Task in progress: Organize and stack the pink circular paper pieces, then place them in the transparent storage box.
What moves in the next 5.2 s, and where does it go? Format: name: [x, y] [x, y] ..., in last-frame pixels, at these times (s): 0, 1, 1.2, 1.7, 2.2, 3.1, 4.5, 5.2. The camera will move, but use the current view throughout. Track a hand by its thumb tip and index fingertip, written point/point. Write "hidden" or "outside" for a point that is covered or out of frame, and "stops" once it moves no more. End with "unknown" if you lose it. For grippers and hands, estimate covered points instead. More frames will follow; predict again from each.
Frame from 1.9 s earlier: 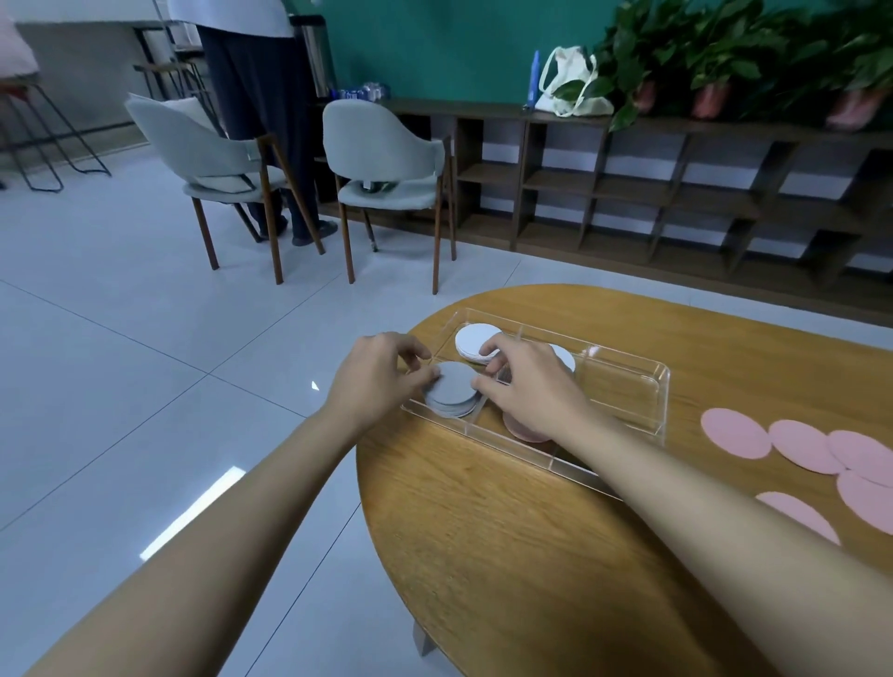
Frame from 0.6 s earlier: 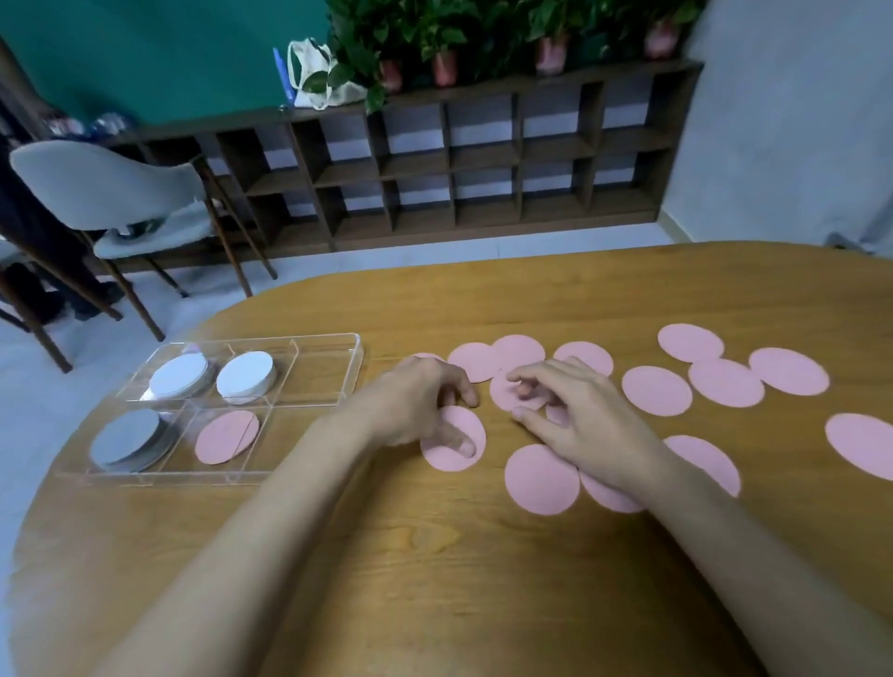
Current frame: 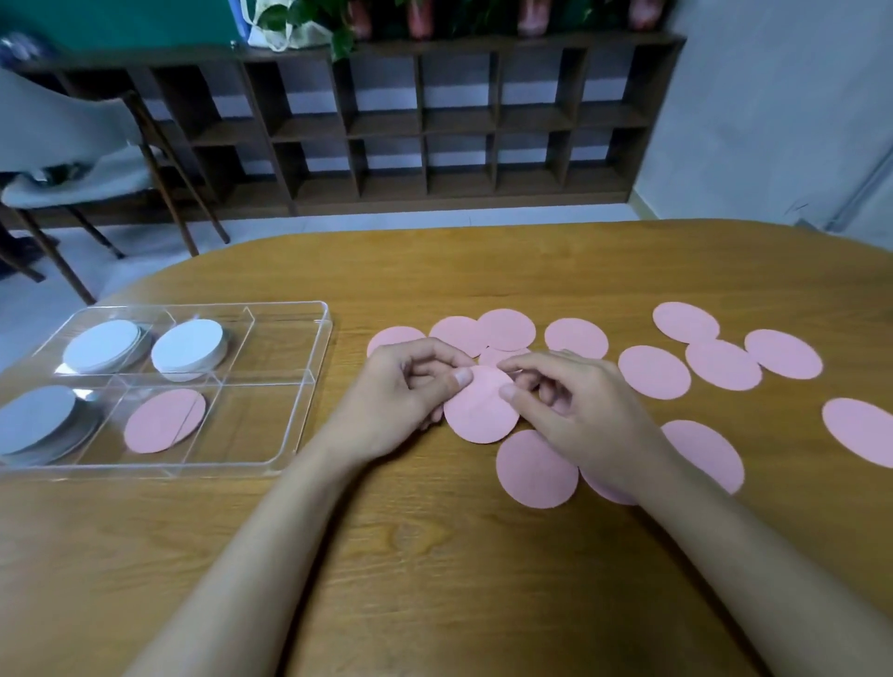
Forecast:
pink paper circle: [481, 405] [519, 377] [521, 372] [525, 372] [509, 381] [527, 368] [538, 363] [539, 366]
pink paper circle: [395, 341] [417, 361] [427, 343] [479, 371] hidden hidden hidden hidden
pink paper circle: [458, 335] [458, 335] [458, 335] [458, 335] [458, 335] [458, 335] [462, 337] [444, 370]
left hand: [462, 375]/[466, 375] [437, 366]/[417, 333] [427, 339]/[418, 358] [458, 353]/[463, 361] [490, 369]/[468, 384] [504, 415]/[495, 407] [490, 397]/[467, 339] [465, 396]/[457, 352]
right hand: [512, 387]/[499, 373] [539, 368]/[541, 370] [539, 365]/[539, 366] [545, 358]/[523, 353] [532, 366]/[513, 361] [557, 353]/[537, 348] [566, 352]/[547, 356] [566, 351]/[542, 347]

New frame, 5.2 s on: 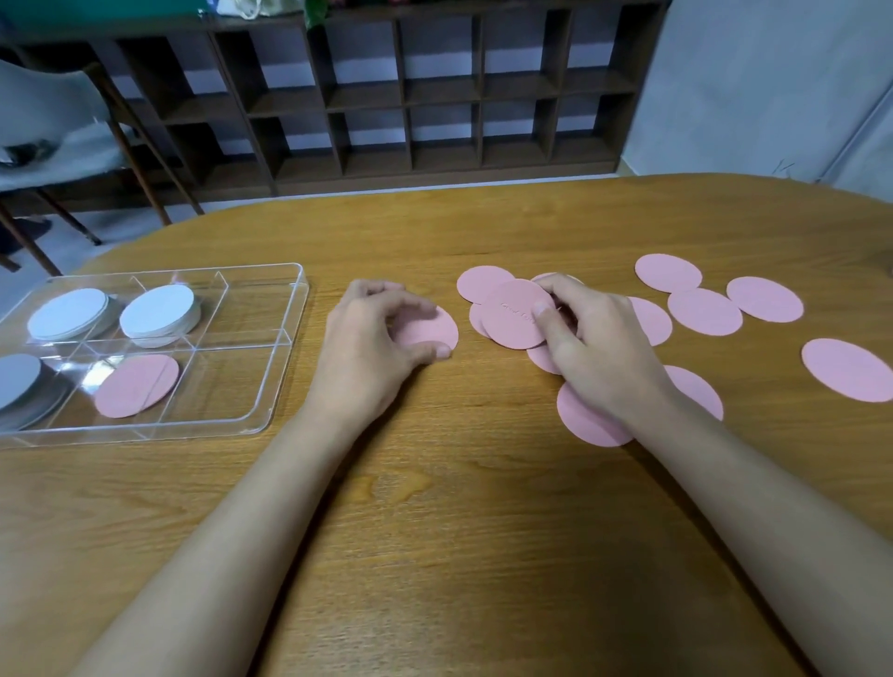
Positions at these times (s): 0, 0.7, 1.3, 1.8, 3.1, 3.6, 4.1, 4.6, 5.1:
pink paper circle: [518, 314] [487, 333] [571, 310] [623, 295] [579, 334] [605, 313] [606, 313] [600, 321] [597, 317]
pink paper circle: [426, 329] [487, 335] hidden hidden hidden hidden hidden hidden hidden
pink paper circle: [541, 357] [541, 357] [541, 357] [553, 347] [569, 337] hidden hidden hidden hidden
pink paper circle: [594, 416] [594, 416] [594, 416] [594, 416] [594, 416] [598, 410] [590, 343] [568, 327] hidden
pink paper circle: [479, 320] [479, 320] [479, 320] [479, 320] [479, 320] [479, 320] [479, 320] [479, 320] [501, 317]
left hand: [445, 351]/[435, 306] [454, 321]/[454, 299] [511, 351]/[506, 318] [574, 363]/[559, 315] [577, 336]/[538, 347] [634, 455]/[612, 386] [582, 325]/[565, 365] [538, 321]/[542, 300] [546, 334]/[523, 300]
right hand: [545, 299]/[522, 297] [528, 311]/[490, 290] [601, 298]/[578, 290] [660, 293]/[643, 273] [602, 322]/[575, 308] [633, 302]/[610, 294] [630, 304]/[606, 298] [626, 303]/[590, 302] [617, 313]/[597, 296]

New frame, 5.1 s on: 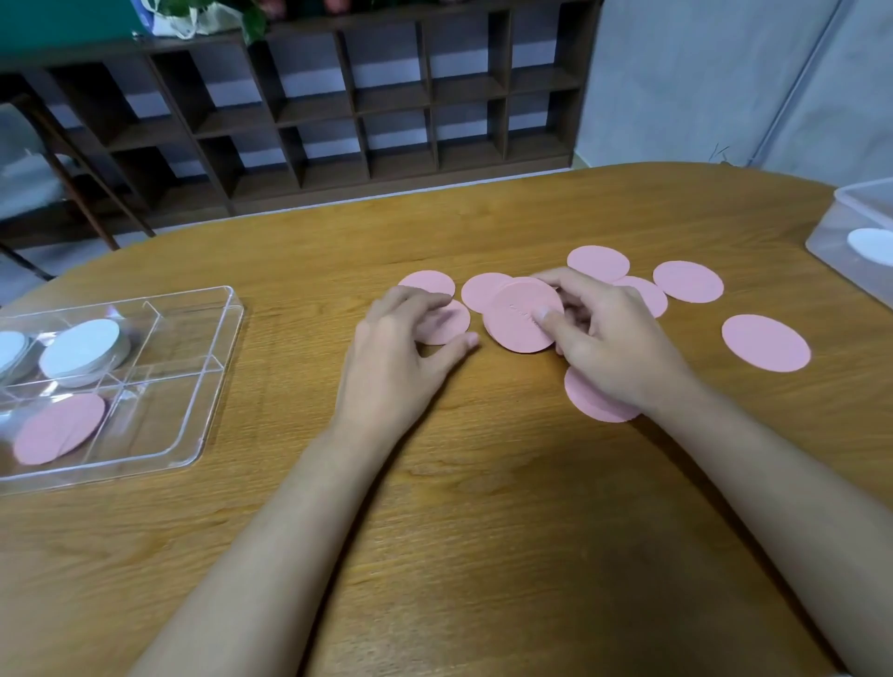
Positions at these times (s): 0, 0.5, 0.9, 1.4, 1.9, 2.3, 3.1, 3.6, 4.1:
pink paper circle: [522, 314] [524, 313] [532, 309] [536, 308] [503, 328] [521, 314] [529, 315] [504, 326] [551, 301]
pink paper circle: [444, 321] [446, 324] [446, 308] [469, 319] [503, 329] hidden hidden hidden hidden
pink paper circle: [427, 283] [427, 283] [427, 283] [427, 283] [427, 283] [427, 297] [463, 326] [504, 327] hidden
left hand: [474, 336]/[452, 303] [456, 335]/[439, 306] [454, 311]/[446, 284] [437, 315]/[451, 299] [475, 328]/[461, 325] [449, 334]/[425, 290] [429, 292]/[437, 307] [474, 328]/[475, 306] [524, 339]/[511, 311]
right hand: [540, 309]/[520, 293] [544, 308]/[520, 291] [551, 306]/[526, 291] [553, 303]/[526, 286] [521, 323]/[496, 305] [542, 312]/[518, 295] [544, 309]/[518, 292] [538, 309]/[498, 292] [575, 291]/[550, 276]

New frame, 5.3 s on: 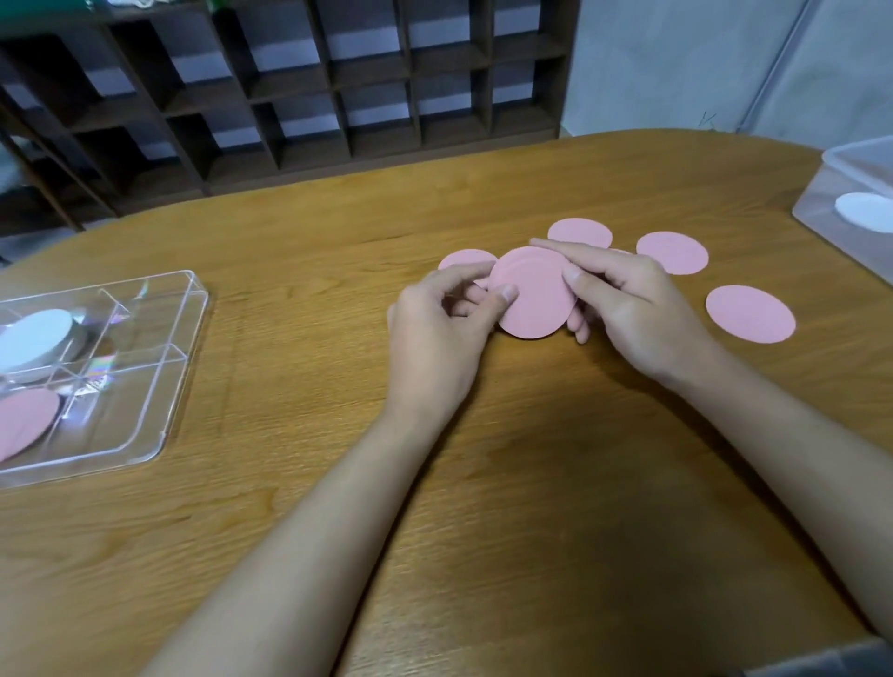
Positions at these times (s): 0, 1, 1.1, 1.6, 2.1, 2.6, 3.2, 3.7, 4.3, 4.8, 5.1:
pink paper circle: [532, 292] [563, 267] [564, 267] [549, 274] [520, 288] [548, 283] [605, 241] [585, 251] [540, 285] [545, 292] [612, 287]
pink paper circle: [466, 261] [480, 307] [485, 302] [516, 295] [519, 292] hidden hidden hidden hidden hidden hidden
pink paper circle: hidden [536, 297] [536, 297] hidden hidden hidden [545, 294] [527, 279] [523, 285] [545, 299] hidden
left hand: [510, 290]/[496, 268] [508, 315]/[483, 293] [501, 302]/[487, 303] [481, 267]/[488, 277] [497, 277]/[486, 263] [518, 297]/[505, 262] [554, 337]/[531, 279] [514, 285]/[502, 294] [503, 289]/[491, 267] [521, 298]/[510, 262] [544, 313]/[537, 275]
right hand: [571, 267]/[532, 241] [590, 254]/[566, 232] [591, 253]/[567, 230] [571, 265]/[543, 231] [543, 287]/[528, 240] [563, 283]/[547, 257] [622, 239]/[612, 213] [600, 251]/[588, 225] [571, 269]/[534, 237] [560, 299]/[552, 275] [628, 294]/[620, 267]

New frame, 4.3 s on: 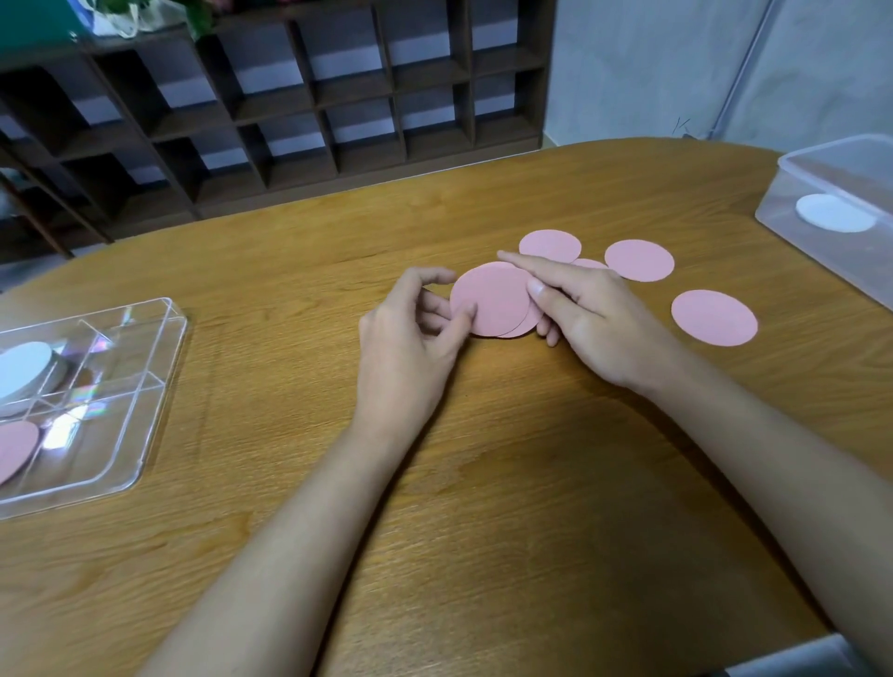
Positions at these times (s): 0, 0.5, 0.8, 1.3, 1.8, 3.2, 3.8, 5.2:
pink paper circle: [508, 299] [512, 306] [576, 298] [750, 265] [754, 255] [710, 279] [718, 275] [738, 267]
pink paper circle: [490, 300] [512, 312] hidden hidden hidden hidden hidden hidden
pink paper circle: [714, 317] [714, 317] [714, 317] [714, 317] [725, 317] [706, 287] hidden hidden
pink paper circle: [590, 264] [590, 264] [590, 264] [590, 264] [590, 264] [590, 264] [617, 271] [739, 275]
left hand: [471, 305]/[458, 284] [488, 313]/[476, 278] [510, 327]/[503, 290] [661, 332]/[653, 298] [741, 332]/[699, 310] [690, 280]/[669, 268] [616, 265]/[589, 280] [679, 305]/[646, 247]
right hand: [536, 282]/[500, 252] [526, 312]/[518, 289] [591, 304]/[583, 279] [769, 268]/[759, 244] [773, 263]/[771, 235] [730, 283]/[717, 238] [736, 283]/[726, 249] [759, 270]/[751, 231]

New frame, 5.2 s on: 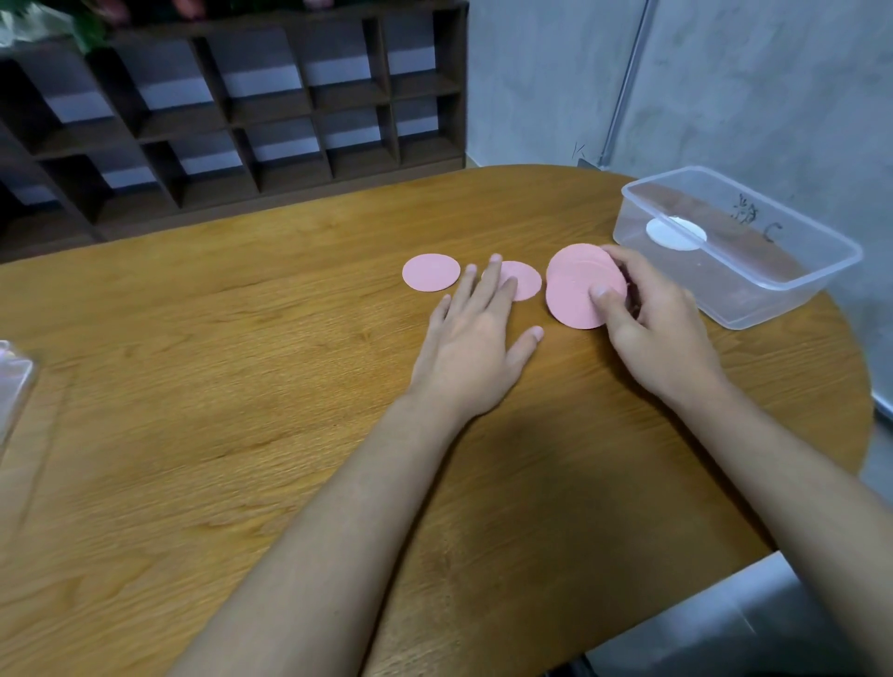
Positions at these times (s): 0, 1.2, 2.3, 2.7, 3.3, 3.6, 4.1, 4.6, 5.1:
pink paper circle: [585, 286] [575, 288] [551, 300] [554, 299] [562, 297] [551, 297] [536, 314] [536, 314] [509, 351]
pink paper circle: [515, 281] [539, 309] [551, 309] hidden hidden hidden hidden hidden hidden
pink paper circle: [431, 271] [431, 271] [431, 271] [439, 277] [475, 301] [535, 321] [536, 323] hidden hidden
left hand: [537, 323]/[510, 269] [509, 300]/[509, 300] [505, 294]/[490, 272] [461, 303]/[431, 270] [449, 279]/[457, 282] [504, 309]/[502, 305] [512, 313]/[511, 294] [517, 317]/[500, 273] [488, 366]/[480, 348]
right hand: [600, 289]/[593, 254] [590, 294]/[574, 263] [572, 306]/[557, 279] [573, 306]/[559, 282] [583, 300]/[577, 244] [579, 303]/[565, 248] [576, 306]/[552, 259] [567, 313]/[560, 263] [542, 349]/[530, 324]

